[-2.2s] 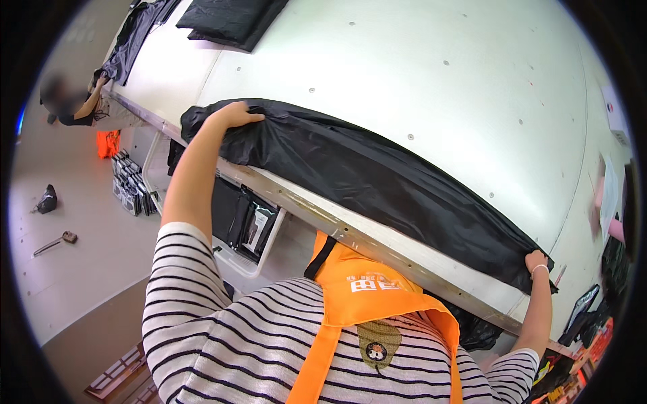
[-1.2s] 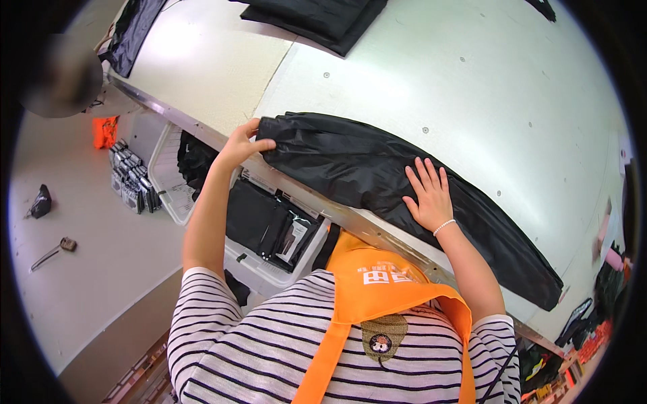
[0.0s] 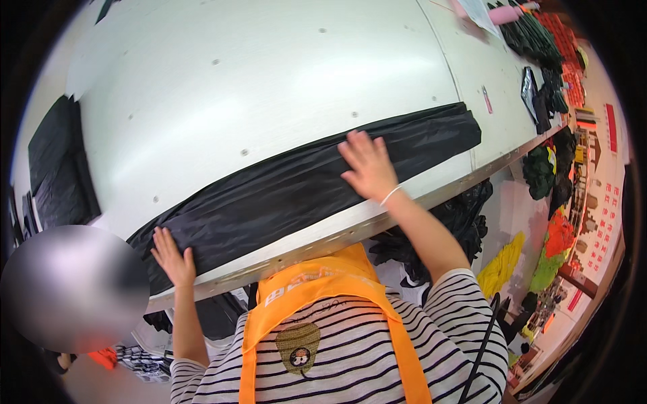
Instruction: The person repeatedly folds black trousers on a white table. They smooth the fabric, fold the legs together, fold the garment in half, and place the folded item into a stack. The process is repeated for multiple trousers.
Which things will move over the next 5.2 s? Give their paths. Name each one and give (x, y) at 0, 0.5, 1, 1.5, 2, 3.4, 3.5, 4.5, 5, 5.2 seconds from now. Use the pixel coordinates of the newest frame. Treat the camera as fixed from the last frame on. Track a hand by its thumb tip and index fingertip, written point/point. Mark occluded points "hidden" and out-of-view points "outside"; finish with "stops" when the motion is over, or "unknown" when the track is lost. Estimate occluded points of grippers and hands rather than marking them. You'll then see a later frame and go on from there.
black trousers: (298, 190) (361, 153) (322, 177) outside (140, 282) (242, 212) (245, 211) (204, 246) (164, 285) (160, 286)
left hand: (190, 245)/(164, 228) (201, 230)/(180, 207) (331, 170)/(314, 139) (109, 261)/(138, 230) (114, 280)/(121, 272) (289, 125)/(281, 122) (288, 123)/(279, 121) (152, 224)/(131, 216) (174, 222)/(150, 213) (214, 213)/(191, 200)
right hand: (344, 174)/(341, 144) (458, 135)/(465, 126) (442, 131)/(444, 128) (211, 218)/(160, 218) (257, 203)/(253, 188) (323, 185)/(323, 177) (323, 187)/(324, 181) (272, 146)/(266, 119) (278, 155)/(282, 145) (278, 162)/(285, 154)

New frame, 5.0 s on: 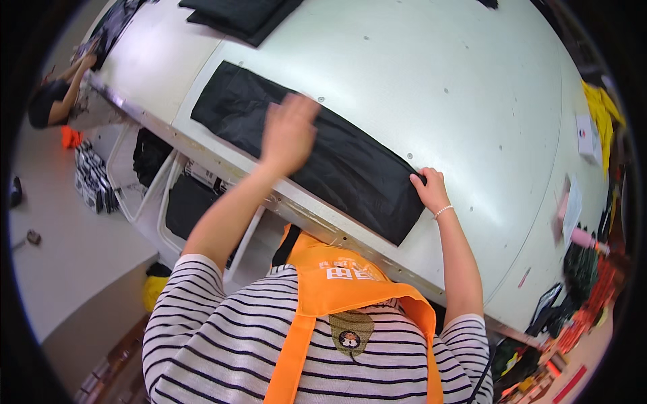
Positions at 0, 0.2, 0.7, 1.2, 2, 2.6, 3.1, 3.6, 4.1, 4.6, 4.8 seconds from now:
black trousers: (315, 154) (301, 144) (337, 131) (338, 124) (364, 145) (312, 84) (244, 0) outside (248, 5) stops
black trousers: hidden hidden hidden hidden hidden hidden hidden hidden (423, 329) (439, 328) (440, 336)
left hand: (311, 126)/(304, 98) (348, 159)/(346, 132) (294, 162)/(323, 168) (332, 183)/(328, 182) (349, 119)/(339, 86) (253, 49)/(258, 55) outside outside (406, 262)/(427, 246) (411, 283)/(436, 274) (407, 282)/(432, 272)
right hand: (412, 178)/(418, 175) (412, 182)/(417, 182) (371, 60)/(357, 78) (393, 156)/(397, 160) (399, 175)/(426, 157) (369, 106)/(371, 104) outside/(278, 1) (392, 273)/(395, 268) (402, 328)/(401, 329) (424, 334)/(426, 341) (422, 347)/(423, 346)

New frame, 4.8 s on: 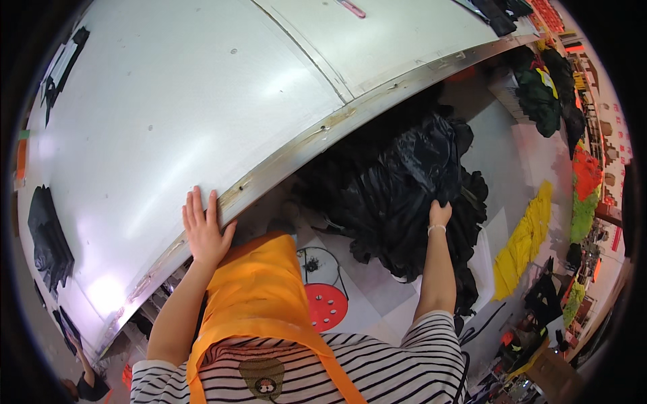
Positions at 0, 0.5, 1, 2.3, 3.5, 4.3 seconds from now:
black trousers: (433, 167) (454, 280) (66, 270) (111, 244) (136, 230) (93, 304)
pink thread snips: (352, 8) (352, 8) (352, 8) (352, 8) outside (83, 305)
left hand: (230, 223)/(211, 192) (212, 227)/(210, 201) (68, 274)/(73, 244) (119, 298)/(120, 297) (118, 317)/(127, 315) (101, 312)/(102, 313)
right hand: (434, 200)/(437, 195) (541, 310)/(563, 286) (111, 318)/(94, 311) (189, 176)/(156, 159) outside (90, 316)/(89, 315)

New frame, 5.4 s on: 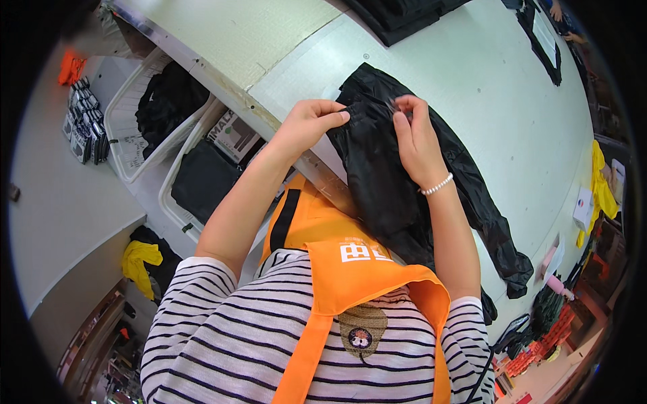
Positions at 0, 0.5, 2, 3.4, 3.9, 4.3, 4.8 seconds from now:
black trousers: (399, 182) (402, 188) (406, 197) (419, 212) (422, 207) (417, 193) (425, 188)
pink thread snips: (395, 107) (398, 133) (398, 146) (473, 250) (474, 221) (504, 200) (482, 158)
left hand: (345, 117)/(348, 115) (353, 106)/(360, 108) (356, 96)/(357, 96) (340, 216)/(340, 210) (427, 158)/(413, 158) (403, 158)/(402, 152) (418, 151)/(414, 151)
right hand: (388, 117)/(396, 103) (383, 128)/(390, 113) (371, 115)/(384, 109) (440, 187)/(442, 180) (436, 193)/(445, 184) (450, 172)/(450, 167) (429, 150)/(427, 140)

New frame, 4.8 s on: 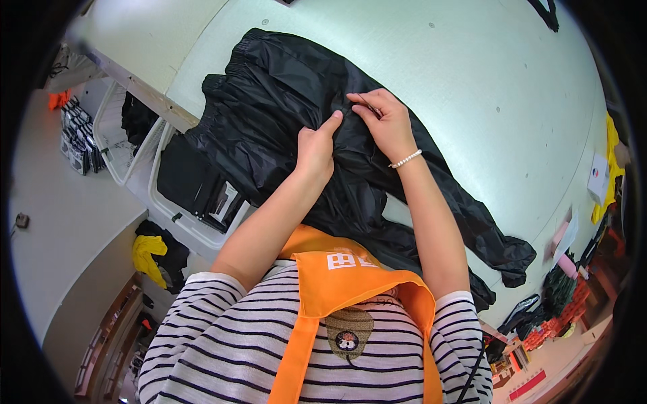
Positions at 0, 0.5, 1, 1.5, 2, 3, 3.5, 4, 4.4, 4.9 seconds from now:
black trousers: (359, 157) (359, 158) (359, 160) (356, 159) (366, 165) (464, 171) (386, 141) (363, 163) (394, 155) (414, 186)
pink thread snips: (368, 105) (370, 85) (373, 107) (378, 103) (446, 182) hidden hidden hidden (475, 236) (494, 295)
left hand: (340, 113)/(342, 114) (331, 105)/(338, 110) (338, 107)/(340, 102) (341, 107)/(343, 101) (333, 112)/(339, 119) outside (199, 137)/(181, 130) (257, 131)/(263, 130) (256, 93)/(215, 67) (327, 135)/(338, 101)
right hand: (355, 109)/(351, 98) (358, 90)/(358, 89) (367, 110)/(374, 104) (372, 106)/(379, 100) (443, 174)/(446, 170) (529, 292)/(538, 285) (506, 289)/(513, 280) (447, 194)/(459, 171) (468, 232)/(481, 224) (490, 294)/(492, 295)

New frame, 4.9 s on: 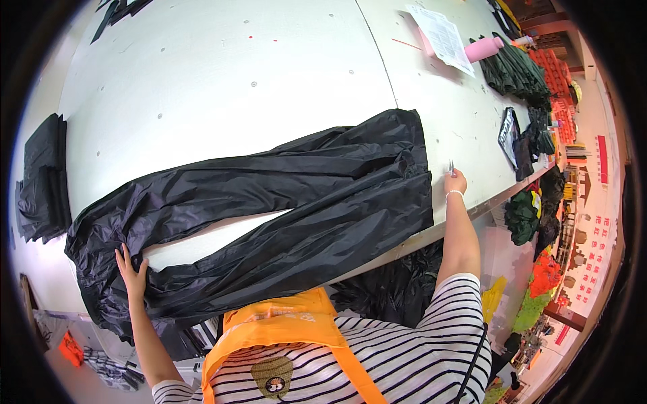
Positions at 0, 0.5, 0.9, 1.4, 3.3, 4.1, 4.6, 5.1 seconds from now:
black trousers: (243, 207) (270, 197) (246, 191) (253, 191) (156, 250) (222, 307) (242, 214) (252, 177)
left hand: (143, 261)/(123, 243) (211, 241)/(185, 212) (199, 257)/(174, 238) (145, 261)/(128, 241) (129, 341)/(135, 330) (92, 344)/(93, 332) (44, 281)/(48, 266) (165, 277)/(132, 257)
right hand: (447, 174)/(452, 171) (449, 129)/(450, 131) (446, 54)/(450, 57) (411, 116)/(417, 119) (238, 205)/(229, 186) (494, 206)/(488, 206) (494, 82)/(488, 82) (413, 148)/(413, 141)

